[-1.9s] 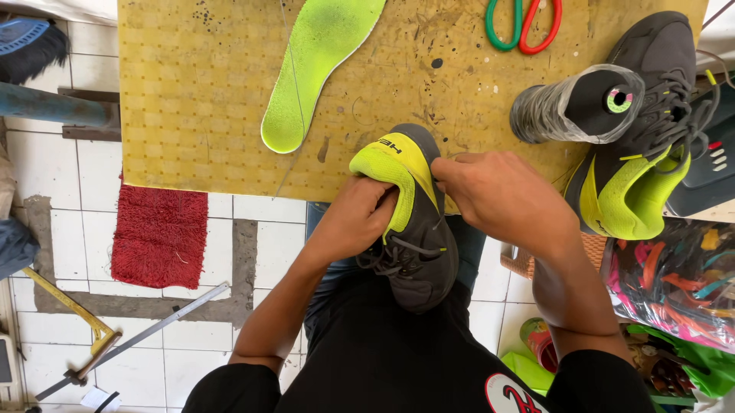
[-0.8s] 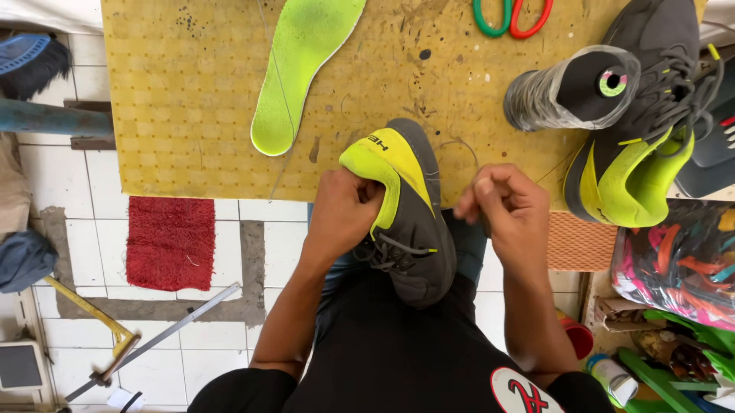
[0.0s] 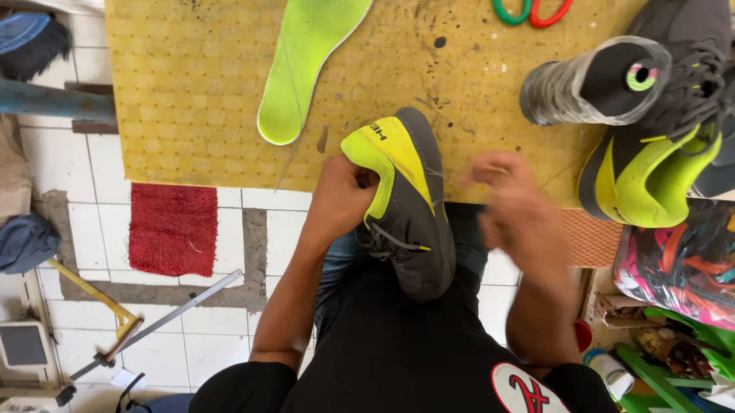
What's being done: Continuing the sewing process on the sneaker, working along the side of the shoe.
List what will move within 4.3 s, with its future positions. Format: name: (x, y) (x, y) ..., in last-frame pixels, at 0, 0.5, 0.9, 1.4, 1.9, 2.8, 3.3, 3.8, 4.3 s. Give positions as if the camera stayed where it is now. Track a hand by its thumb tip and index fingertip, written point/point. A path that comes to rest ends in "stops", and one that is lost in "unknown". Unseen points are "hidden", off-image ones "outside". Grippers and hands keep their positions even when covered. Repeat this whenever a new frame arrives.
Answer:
wooden-handled stitching awl: (531, 211) (537, 231) (456, 209) (457, 207) (455, 204) (496, 193) (495, 149) (475, 196) (474, 197)
strand of gray sewing thread: (448, 174) (454, 172) (423, 158) (434, 148) (438, 152) (450, 173) (459, 115) stops
left hand: (385, 182)/(372, 203) (378, 189)/(360, 195) (303, 177)/(315, 181) (357, 181)/(361, 189) (402, 194)/(419, 184) (386, 189)/(398, 199) (428, 205)/(416, 202) stops
right hand: (491, 208)/(479, 206) (525, 228)/(544, 157) (415, 209)/(466, 219) (413, 210)/(431, 171) (414, 206)/(448, 198) (449, 189)/(475, 175) (499, 170)/(486, 144) (453, 193)/(443, 189) (454, 190)/(439, 187)

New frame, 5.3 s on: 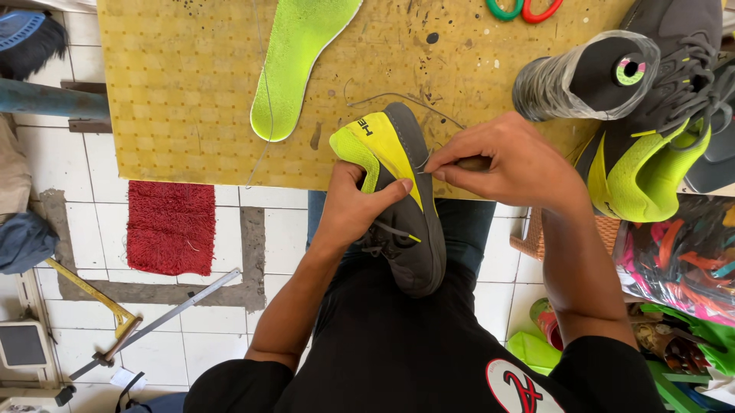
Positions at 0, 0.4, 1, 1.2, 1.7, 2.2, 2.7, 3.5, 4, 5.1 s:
wooden-handled stitching awl: (466, 164) (449, 174) (447, 172) (443, 177) (449, 172) (440, 182) (451, 182) (503, 178) (472, 166) (452, 189)
strand of gray sewing thread: (431, 109) (431, 109) (415, 105) (416, 106) (423, 113) (423, 114) (431, 117) (444, 116) (440, 108) (435, 167)
left hand: (414, 182)/(409, 183) (416, 180)/(406, 187) (369, 175)/(373, 175) (357, 199)/(355, 189) (377, 178)/(389, 182) (389, 183)/(392, 207) (381, 172)/(381, 207) (374, 170)/(377, 205) (374, 171)/(366, 204) (364, 182)/(355, 208)
right hand: (441, 177)/(427, 178) (430, 182)/(434, 182) (431, 178)/(450, 184) (432, 177)/(446, 183) (437, 176)/(448, 180) (440, 180)/(442, 187) (438, 177)/(455, 181) (472, 169)/(466, 184) (447, 151)/(440, 150) (405, 211)/(441, 165)

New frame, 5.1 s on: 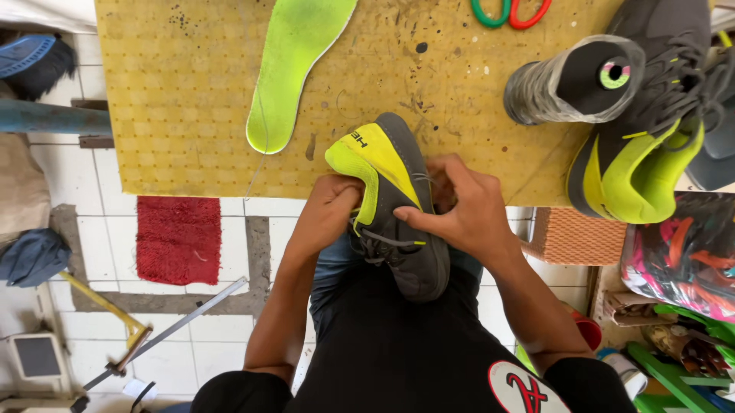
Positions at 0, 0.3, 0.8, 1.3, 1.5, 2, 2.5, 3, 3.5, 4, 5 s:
wooden-handled stitching awl: (441, 197) (446, 210) (444, 208) (439, 207) (438, 208) (499, 177) (459, 215) (461, 208) (453, 206) (460, 180) (450, 185)
strand of gray sewing thread: (423, 177) (419, 185) (421, 183) (421, 192) (420, 193) (441, 184) (433, 176) (433, 176) (433, 176) (433, 176) hidden
left hand: (356, 193)/(348, 218) (266, 201)/(260, 214) (383, 200)/(401, 182) (380, 199)/(395, 189) (380, 199)/(396, 193) (407, 211)/(402, 198) (410, 209)/(406, 188) (411, 202)/(404, 190) (411, 201)/(405, 190) (408, 198)/(404, 195) (385, 193)/(368, 209)
right hand: (395, 220)/(430, 174) (401, 216)/(448, 224) (402, 215)/(434, 186) (399, 214)/(436, 211) (397, 215)/(434, 211) (482, 149)/(494, 148) (432, 208)/(419, 198) (438, 202)/(420, 197) (435, 200)/(423, 202) (437, 195)/(427, 197) (433, 195)/(436, 198)

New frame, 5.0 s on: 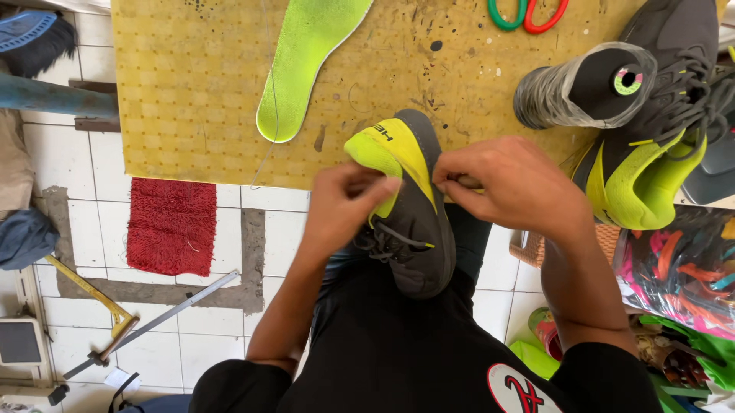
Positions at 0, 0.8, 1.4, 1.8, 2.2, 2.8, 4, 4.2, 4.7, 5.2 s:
wooden-handled stitching awl: (462, 182) (458, 184) (456, 181) (445, 188) (461, 190) (469, 214) (653, 257) (593, 234) (454, 210) (451, 212)
strand of gray sewing thread: hidden (372, 202) (399, 192) (417, 185) (435, 178) (432, 186) (493, 195) (486, 174) (320, 188) (434, 186)
left hand: (397, 188)/(378, 202) (361, 195)/(370, 208) (404, 179)/(412, 186) (416, 190)/(422, 177) (411, 185)/(413, 206) (375, 183)/(373, 215) (372, 183)/(349, 201) (374, 183)/(351, 199) (240, 166)/(248, 191) (391, 194)/(413, 193)
right hand: (444, 192)/(447, 194) (448, 189)/(446, 190) (442, 192)/(446, 191) (438, 195)/(441, 193) (439, 190)/(458, 187) (478, 205)/(474, 220) outside (574, 207)/(611, 155) (412, 213)/(461, 226) (410, 211)/(433, 179)

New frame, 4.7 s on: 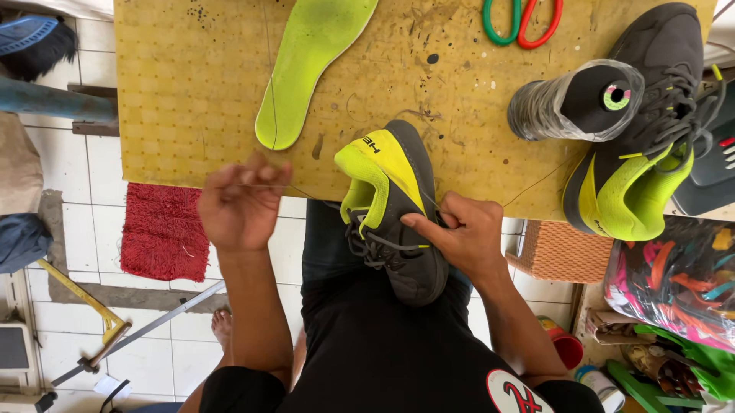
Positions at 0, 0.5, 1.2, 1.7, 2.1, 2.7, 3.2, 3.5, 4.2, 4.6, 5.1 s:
wooden-handled stitching awl: (448, 220) (445, 222) (441, 218) (513, 194) (475, 195) (455, 222) (453, 219) (453, 219) (444, 204) (451, 195) (439, 199)
strand of gray sewing thread: (316, 198) (425, 198) (426, 197) (454, 194) (442, 174) (422, 167) stops
left hand: (237, 175)/(245, 199) (386, 204)/(407, 203) (395, 211)/(408, 211) (390, 210)/(400, 208) (398, 230)/(399, 211) (400, 231)/(399, 210) (401, 230)/(398, 210) (400, 230)/(398, 212) (400, 228)/(399, 212) (401, 226)/(399, 211) (401, 222)/(400, 212)
right hand: (406, 223)/(454, 236) (404, 221)/(427, 190) (402, 220)/(438, 217) (489, 174)/(499, 175) (477, 196)/(467, 169) (434, 215)/(420, 207) (434, 213)/(419, 206) (435, 213)/(419, 208) (427, 206)/(425, 212) (427, 205)/(427, 207) (422, 205)/(432, 209)

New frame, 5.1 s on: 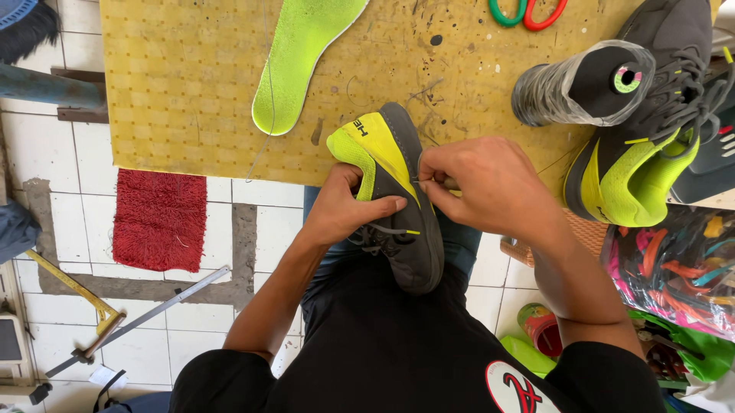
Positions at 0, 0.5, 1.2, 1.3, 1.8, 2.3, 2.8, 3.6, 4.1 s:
strand of gray sewing thread: (427, 138) (427, 138) (426, 165) (427, 163) (419, 158) (425, 153) (426, 156) (427, 135) (440, 130)
left hand: (407, 205)/(405, 195) (401, 206)/(395, 197) (334, 199)/(339, 204) (339, 189)/(343, 192) (364, 193)/(369, 182) (319, 204)/(311, 208) (323, 188)/(326, 191) (402, 186)/(407, 165) (397, 190)/(401, 188)
right hand: (428, 188)/(439, 192) (428, 193)/(438, 196) (434, 192)/(445, 196) (436, 191)/(447, 196) (433, 192)/(444, 195) (437, 187)/(445, 191) (438, 188)/(448, 193) (430, 192)/(441, 197) (433, 188)/(453, 201)

